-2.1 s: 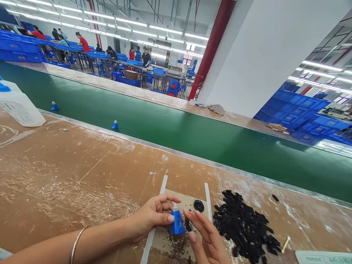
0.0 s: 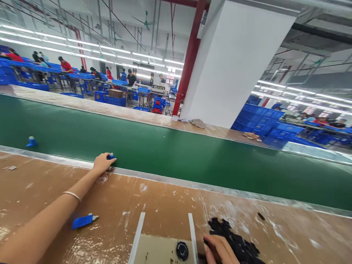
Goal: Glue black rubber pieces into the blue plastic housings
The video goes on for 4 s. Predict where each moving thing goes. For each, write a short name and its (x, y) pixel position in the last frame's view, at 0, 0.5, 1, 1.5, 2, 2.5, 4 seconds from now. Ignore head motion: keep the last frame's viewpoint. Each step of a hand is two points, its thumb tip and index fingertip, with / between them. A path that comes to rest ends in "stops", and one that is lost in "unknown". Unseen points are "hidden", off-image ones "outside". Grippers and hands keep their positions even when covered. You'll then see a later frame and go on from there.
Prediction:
blue plastic housing: (111, 157) (113, 163) outside outside outside outside outside
left hand: (115, 157)/(112, 155) (122, 162)/(120, 161) (148, 255)/(151, 243) (147, 256)/(153, 238) outside/(151, 247) outside/(149, 252) outside

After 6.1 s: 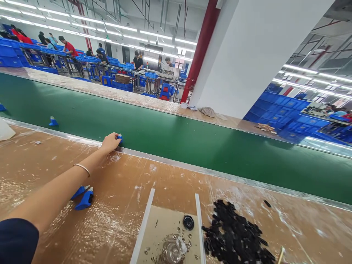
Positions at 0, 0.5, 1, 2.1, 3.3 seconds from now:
blue plastic housing: hidden (156, 224) (140, 234) (129, 238) (132, 253)
black rubber piece: hidden hidden outside (172, 259) hidden

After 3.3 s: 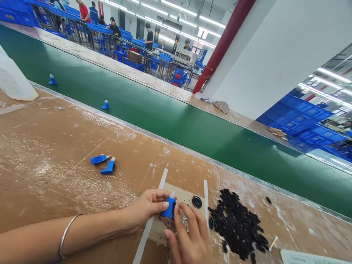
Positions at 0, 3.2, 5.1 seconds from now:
blue plastic housing: (170, 208) (127, 172) (127, 172)
blue plastic housing: (106, 106) (181, 179) hidden
left hand: (173, 206)/(178, 200) (171, 176)/(171, 173) (124, 165)/(132, 160)
right hand: (173, 228)/(175, 208) (223, 247)/(219, 236) unknown

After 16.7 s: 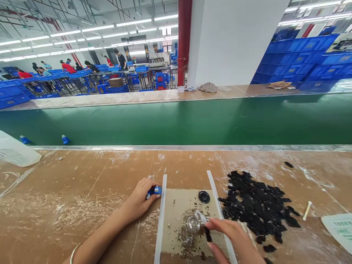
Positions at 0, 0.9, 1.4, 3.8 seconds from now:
blue plastic housing: (154, 191) (173, 231) (175, 240) (131, 191)
blue plastic housing: hidden (149, 204) (149, 204) (158, 201)
black rubber piece: (208, 234) (193, 240) (184, 243) hidden
left hand: (157, 193)/(160, 189) (172, 238)/(174, 209) (173, 248)/(176, 223) (159, 199)/(161, 198)

